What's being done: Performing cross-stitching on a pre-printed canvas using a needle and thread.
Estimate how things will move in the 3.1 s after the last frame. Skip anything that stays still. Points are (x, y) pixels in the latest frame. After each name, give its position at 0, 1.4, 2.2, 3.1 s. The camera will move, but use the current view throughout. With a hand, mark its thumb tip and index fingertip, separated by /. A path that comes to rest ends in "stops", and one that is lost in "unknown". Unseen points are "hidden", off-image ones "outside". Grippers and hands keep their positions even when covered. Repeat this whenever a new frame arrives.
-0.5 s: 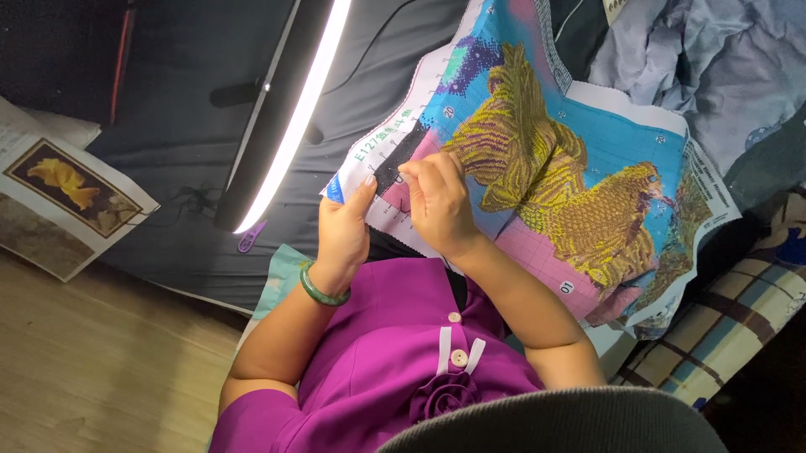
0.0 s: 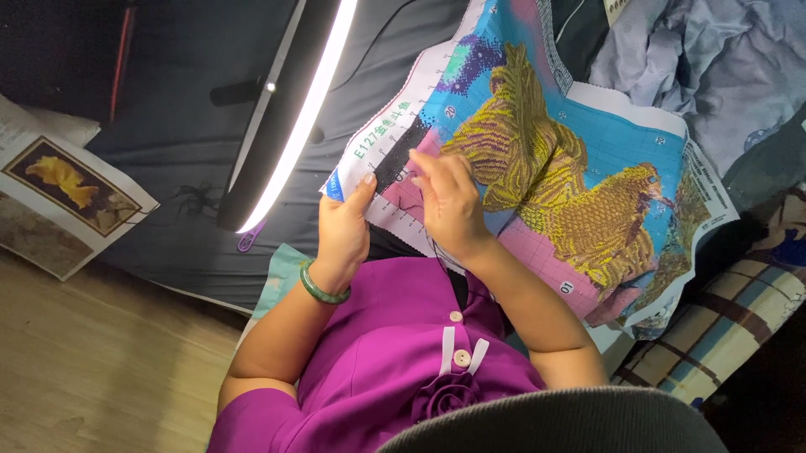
needle with dark thread: (408, 159) (400, 192) stops
left hand: (376, 165)/(371, 153) (377, 168)/(370, 157) (376, 165)/(372, 153) (393, 181)/(381, 163)
right hand: (420, 171)/(409, 158) (408, 198)/(404, 192) (406, 197)/(400, 191) (403, 194)/(402, 194)

